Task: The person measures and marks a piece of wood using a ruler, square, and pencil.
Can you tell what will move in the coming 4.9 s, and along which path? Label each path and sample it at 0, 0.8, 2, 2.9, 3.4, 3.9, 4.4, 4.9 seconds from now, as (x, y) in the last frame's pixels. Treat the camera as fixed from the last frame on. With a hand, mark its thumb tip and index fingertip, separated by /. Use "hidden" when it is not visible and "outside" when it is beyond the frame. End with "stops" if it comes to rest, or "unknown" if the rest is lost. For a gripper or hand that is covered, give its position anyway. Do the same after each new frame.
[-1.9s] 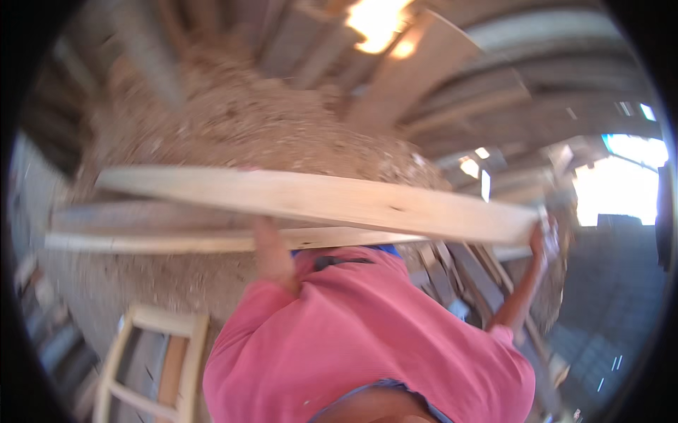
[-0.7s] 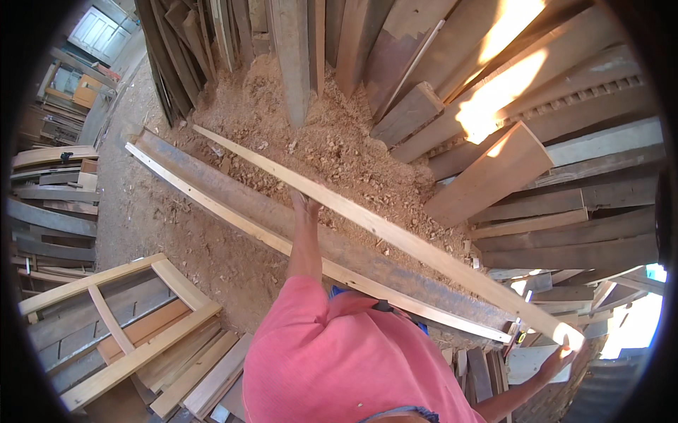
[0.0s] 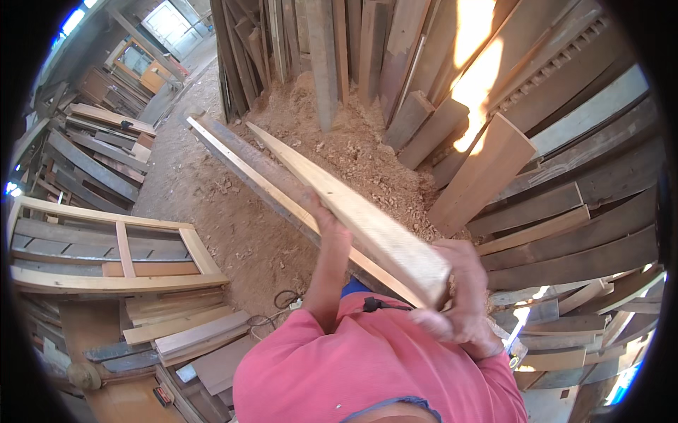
long pale wooden plank: (344, 206) (318, 213) (317, 188) (337, 185) (318, 182) (319, 183) (314, 189) (306, 182)
left hand: (308, 189)/(331, 181) (286, 186)/(304, 178) (290, 173)/(315, 167) (352, 189)/(357, 191) (368, 218)/(373, 217) (316, 197)/(326, 200) (316, 186)/(323, 187) (321, 186)/(327, 183)
right hand: (406, 317)/(434, 248) (382, 305)/(369, 208) (415, 225)/(373, 194) (457, 243)/(442, 227) (347, 181)/(360, 187) (362, 208)/(358, 229) (385, 237)/(394, 259) (406, 253)/(417, 264)

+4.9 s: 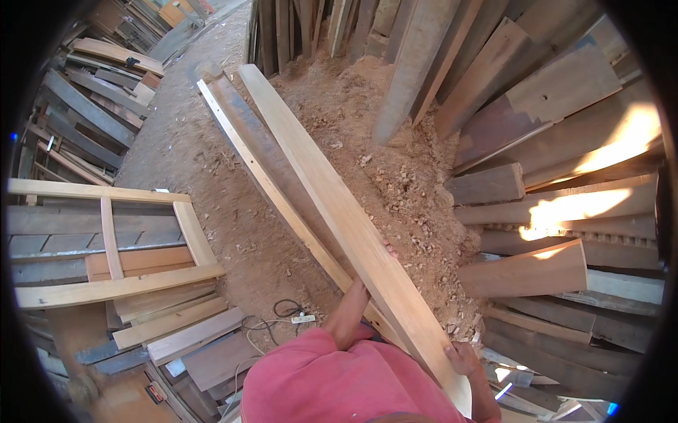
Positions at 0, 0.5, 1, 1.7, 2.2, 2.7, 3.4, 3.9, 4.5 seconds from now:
long pale wooden plank: (355, 233) (346, 244) (351, 250) (408, 319) (397, 329) (402, 340) (435, 378) (444, 385) (447, 388)
long pale wooden plank with dark holes: (312, 243) (312, 243) (312, 243) (312, 243) (312, 243) (378, 329) (404, 358) (397, 350) (396, 347)
left hand: (371, 241)/(380, 241) (369, 243)/(378, 242) (389, 253)/(403, 251) (381, 323)/(410, 293) (357, 320)/(385, 300) (356, 318)/(380, 305) (416, 383)/(446, 373) (415, 380)/(442, 371) (412, 377)/(438, 368)
right hand: (444, 349)/(448, 354) (446, 359)/(451, 355) (448, 367)/(448, 354) (420, 343)/(425, 339) (401, 351)/(411, 348) (446, 380)/(457, 382) (458, 414)/(464, 410) (457, 412)/(459, 409) (461, 415)/(465, 409)

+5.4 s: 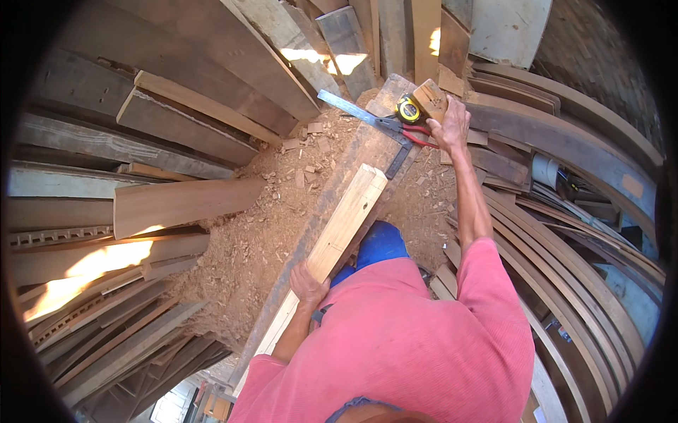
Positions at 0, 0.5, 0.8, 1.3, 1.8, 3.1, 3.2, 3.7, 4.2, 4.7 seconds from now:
long pale wooden plank: (307, 271) (306, 273) (306, 272) (304, 278) (302, 283) stops
long pale wooden plank with dark holes: (317, 276) (315, 278) (314, 277) (313, 283) (314, 285) (309, 287) stops
left hand: (327, 278)/(305, 259) (325, 279)/(306, 259) (325, 277)/(307, 259) (325, 278)/(309, 261) (326, 275)/(310, 259) (323, 259)/(311, 252) (325, 260)/(311, 251) (334, 270)/(311, 250) (332, 271)/(310, 251) (326, 271)/(309, 253)
right hand: (426, 122)/(446, 96) (432, 124)/(444, 92) (417, 128)/(420, 121) (418, 146)/(419, 135) (385, 178)/(381, 168) (385, 177)/(382, 168) (385, 177)/(383, 168) (386, 175)/(384, 164) (380, 179)/(380, 167) (374, 192)/(384, 166)

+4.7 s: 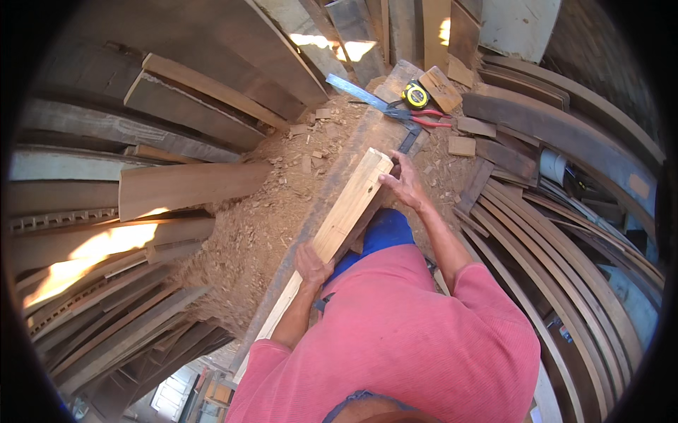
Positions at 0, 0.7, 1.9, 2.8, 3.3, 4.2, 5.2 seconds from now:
long pale wooden plank: (302, 266) (289, 295) (247, 338) (244, 343) (244, 343) (243, 355) (238, 360)
long pale wooden plank with dark holes: (310, 272) (297, 299) (255, 340) (251, 345) (251, 345) (248, 357) (243, 362)
left hand: (330, 256)/(313, 238) (328, 252)/(314, 241) (352, 308)/(353, 305) (335, 336)/(341, 334) (291, 358)/(294, 355) (243, 372)/(247, 372) (237, 369)/(239, 366)
right hand: (379, 177)/(390, 152) (332, 253)/(336, 238) (277, 308)/(253, 296) (260, 339)/(242, 335) (256, 348)/(240, 340) (254, 360)/(240, 355) (252, 358)/(239, 354)

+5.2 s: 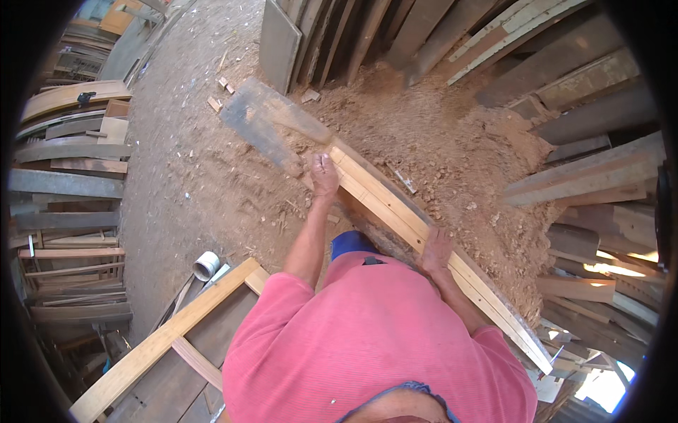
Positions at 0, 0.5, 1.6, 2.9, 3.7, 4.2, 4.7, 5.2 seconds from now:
long pale wooden plank: (434, 235) (433, 239) (434, 239) (442, 245) (472, 264) (527, 337) stops
long pale wooden plank with dark holes: (427, 244) (426, 248) (426, 248) (434, 254) (464, 269) (523, 342) stops
left hand: (325, 155)/(328, 159) (326, 164)/(328, 157) (327, 156)/(326, 163) (408, 245)/(427, 224) (404, 225)/(421, 202) (467, 287)/(491, 278) (508, 327)/(521, 325) (516, 333)/(530, 335)
right hand: (416, 254)/(433, 228) (417, 253)/(434, 227) (417, 255)/(435, 230) (418, 251)/(442, 228) (414, 332)/(417, 330) (434, 337)/(434, 334) (390, 359)/(386, 358) (459, 384)/(455, 383)

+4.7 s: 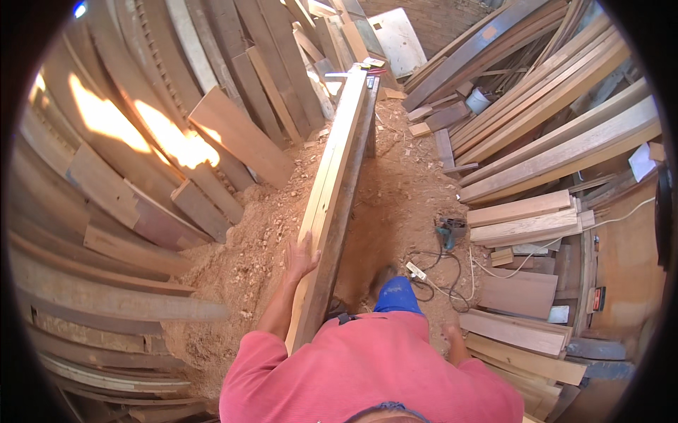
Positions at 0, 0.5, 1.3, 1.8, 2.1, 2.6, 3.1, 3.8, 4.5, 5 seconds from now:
left hand: (318, 255)/(308, 232) (326, 218)/(317, 195) (355, 131)/(348, 112) (361, 118)/(354, 99) (361, 119)/(354, 100) (362, 120)/(355, 101) (363, 120)/(355, 103) (365, 118)/(358, 101) (369, 110)/(360, 93) (369, 110)/(360, 94)
right hand: (440, 324)/(440, 329) (444, 204)/(446, 207) (394, 111)/(395, 112) (365, 92)/(363, 92) (377, 74)/(380, 78) (365, 76)/(368, 79) (369, 79)/(372, 82) (356, 75)/(356, 77) (342, 75)/(346, 79) (365, 84)/(369, 86)

